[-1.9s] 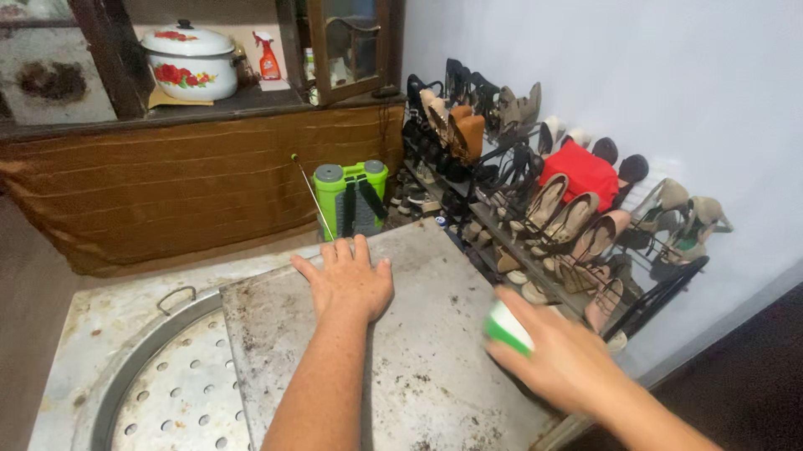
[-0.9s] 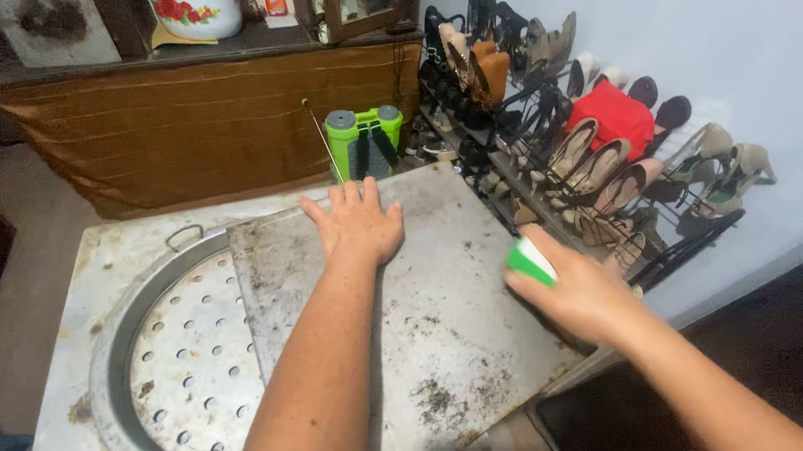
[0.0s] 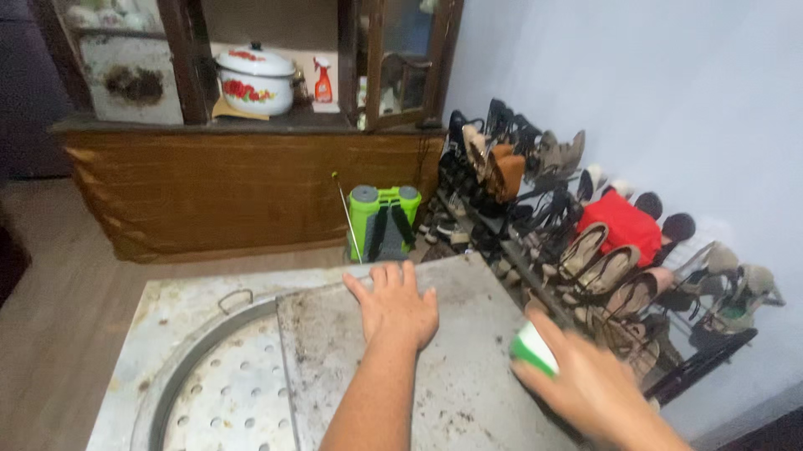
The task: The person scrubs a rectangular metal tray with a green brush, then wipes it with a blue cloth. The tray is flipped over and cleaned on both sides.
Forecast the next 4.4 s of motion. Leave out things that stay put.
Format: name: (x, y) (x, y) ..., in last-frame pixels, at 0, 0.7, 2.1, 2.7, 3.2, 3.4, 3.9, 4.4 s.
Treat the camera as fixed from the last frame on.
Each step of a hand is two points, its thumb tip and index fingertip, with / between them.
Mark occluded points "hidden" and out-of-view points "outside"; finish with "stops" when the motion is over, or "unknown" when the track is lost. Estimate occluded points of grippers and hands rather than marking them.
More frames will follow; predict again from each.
rectangular metal tray: (424, 376) (409, 389) (415, 382) (415, 384) (416, 379) (410, 380) (434, 379) (419, 405)
green scrub brush: (550, 366) (459, 256) (563, 384) (475, 265) (481, 283) (465, 259) (498, 272) (635, 398)
left hand: (431, 290)/(402, 263) (426, 290)/(399, 264) (425, 289)/(398, 263) (426, 289)/(399, 265) (425, 290)/(397, 265) (418, 286)/(390, 261) (308, 294)/(280, 301) (414, 245)/(399, 248)
right hand: (518, 367)/(531, 311) (439, 259)/(461, 231) (524, 376)/(540, 328) (450, 265)/(467, 246) (458, 286)/(474, 259) (439, 251)/(457, 235) (472, 251)/(479, 265) (597, 352)/(588, 385)

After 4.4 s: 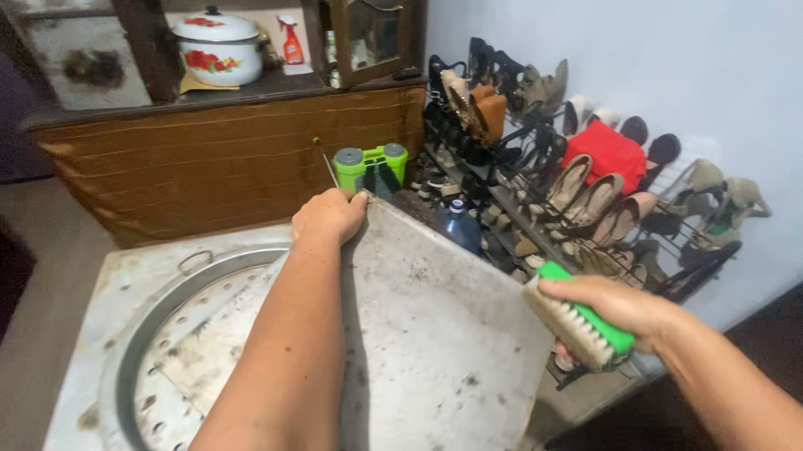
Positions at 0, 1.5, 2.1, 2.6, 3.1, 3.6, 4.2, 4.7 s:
rectangular metal tray: (383, 345) (372, 321) (367, 312) (374, 319) (370, 312) (373, 319) (365, 307) (367, 313)
green scrub brush: (577, 316) (458, 235) (429, 194) (506, 303) (421, 187) (511, 307) (417, 187) (516, 308)
left hand: (363, 194)/(354, 200) (405, 207)/(387, 211) (408, 206)/(390, 210) (405, 204)/(387, 208) stops
right hand: (540, 277)/(539, 310) (433, 239)/(448, 209) (407, 190)/(424, 178) (469, 296)/(484, 274) (398, 187)/(416, 173) (475, 303)/(488, 270) (394, 184)/(411, 173) (483, 274)/(482, 267)

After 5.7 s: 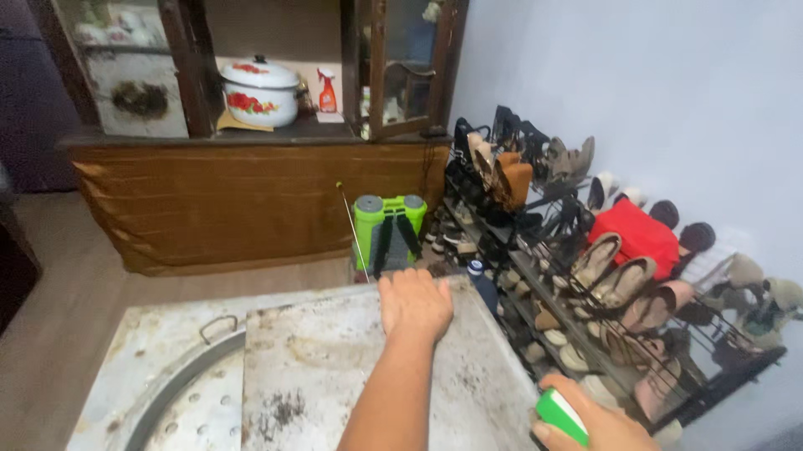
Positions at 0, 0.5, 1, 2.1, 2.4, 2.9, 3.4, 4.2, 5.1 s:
rectangular metal tray: (386, 373) (386, 377) (398, 398) (408, 418) (387, 406) (379, 411) (364, 391) (376, 384) (395, 391)
green scrub brush: (567, 423) (461, 266) (546, 389) (552, 339) (635, 424) outside (487, 341) (545, 379) (490, 289)
left hand: (447, 281)/(424, 283) (440, 279)/(418, 280) (448, 279)/(427, 282) (351, 276)/(321, 280) (416, 269)/(391, 256) (421, 277)/(399, 259) (419, 301)/(386, 286) (453, 265)/(407, 280) (444, 275)/(417, 292)
right hand: (537, 418)/(544, 371) (439, 259)/(457, 245) (512, 378)/(523, 344) (532, 299)/(526, 323) (606, 370)/(589, 404) outside/(590, 443) (463, 333)/(494, 318) (529, 335)/(525, 343) (471, 285)/(476, 266)

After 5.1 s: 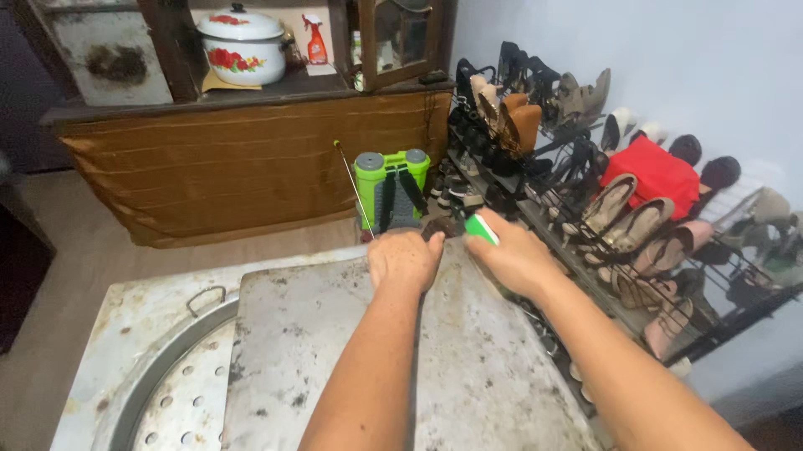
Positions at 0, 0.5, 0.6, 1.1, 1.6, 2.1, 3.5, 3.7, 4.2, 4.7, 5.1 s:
green scrub brush: (493, 247) (529, 312) (492, 253) (530, 360) (490, 310) (445, 305) (511, 283) (469, 230) (578, 381) (470, 222) (576, 378)
left hand: (442, 235)/(415, 254) (439, 234)/(411, 252) (439, 234)/(412, 253) (432, 232)/(406, 251) (393, 255)/(358, 232) (384, 264)/(355, 242) (460, 252)/(418, 241) stops
right hand: (472, 244)/(477, 223) (500, 308)/(507, 285) (471, 257)/(479, 240) (509, 358)/(506, 302) (468, 310)/(470, 264) (431, 316)/(431, 274) (491, 263)/(489, 244) (449, 212)/(456, 207) (547, 344)/(544, 308) (452, 207)/(460, 199) (546, 368)/(550, 316)

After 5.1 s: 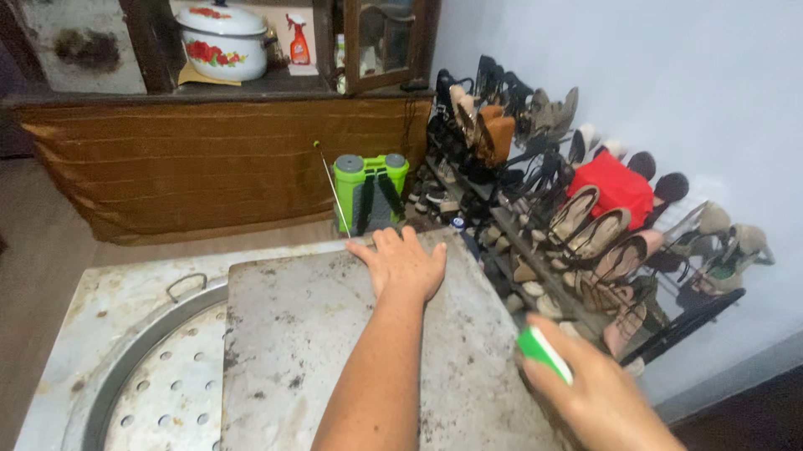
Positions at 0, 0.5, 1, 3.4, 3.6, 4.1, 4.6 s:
rectangular metal tray: (379, 351) (373, 316) (378, 342) (384, 354) (392, 359) (386, 342) (396, 351)
green scrub brush: (550, 366) (457, 226) (559, 371) hidden outside (453, 253) (515, 310)
left hand: (442, 247)/(404, 238) (441, 242)/(402, 233) (442, 243)/(403, 234) (423, 248)/(419, 234) (430, 233)/(392, 225) (406, 247)/(368, 244) (415, 247)/(375, 245)
right hand: (522, 357)/(527, 309) (439, 210)/(444, 200) (525, 344)/(524, 309) outside/(567, 423) outside/(600, 398) (430, 254)/(436, 224) (487, 312)/(492, 272)

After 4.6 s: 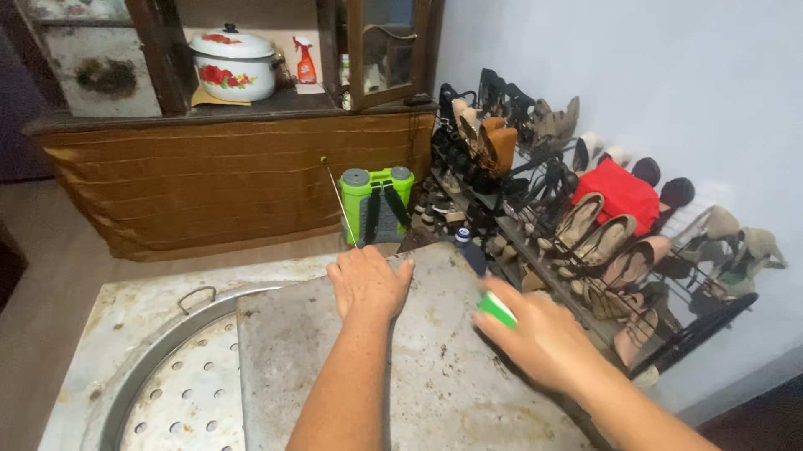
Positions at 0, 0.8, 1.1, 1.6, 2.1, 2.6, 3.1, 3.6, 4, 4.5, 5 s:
rectangular metal tray: (395, 366) (393, 368) (396, 367) (409, 376) (390, 365) (378, 358) (386, 361) (383, 353) (404, 358) (385, 361) (398, 367)
green scrub brush: (509, 323) (466, 262) (532, 344) (563, 372) (511, 336) (401, 243) (509, 382) (460, 238) (470, 270) (346, 370) (342, 351)
left hand: (412, 263)/(373, 262) (409, 261)/(368, 259) (406, 257)/(367, 255) (332, 270)/(292, 259) (379, 268)/(337, 243) (369, 269)/(343, 252) (370, 270)/(345, 247) (366, 271)/(341, 253) (313, 268)/(259, 254) (282, 269)/(241, 268) (285, 271)/(244, 270)
right hand: (482, 326)/(487, 286) (439, 256)/(452, 233) (496, 341)/(505, 310) (516, 332)/(517, 326) (487, 341)/(513, 286) (376, 252)/(407, 231) (475, 380)/(507, 343) (433, 227)/(467, 223) (442, 274)/(478, 256) (317, 398)/(347, 347) (309, 379)/(351, 340)

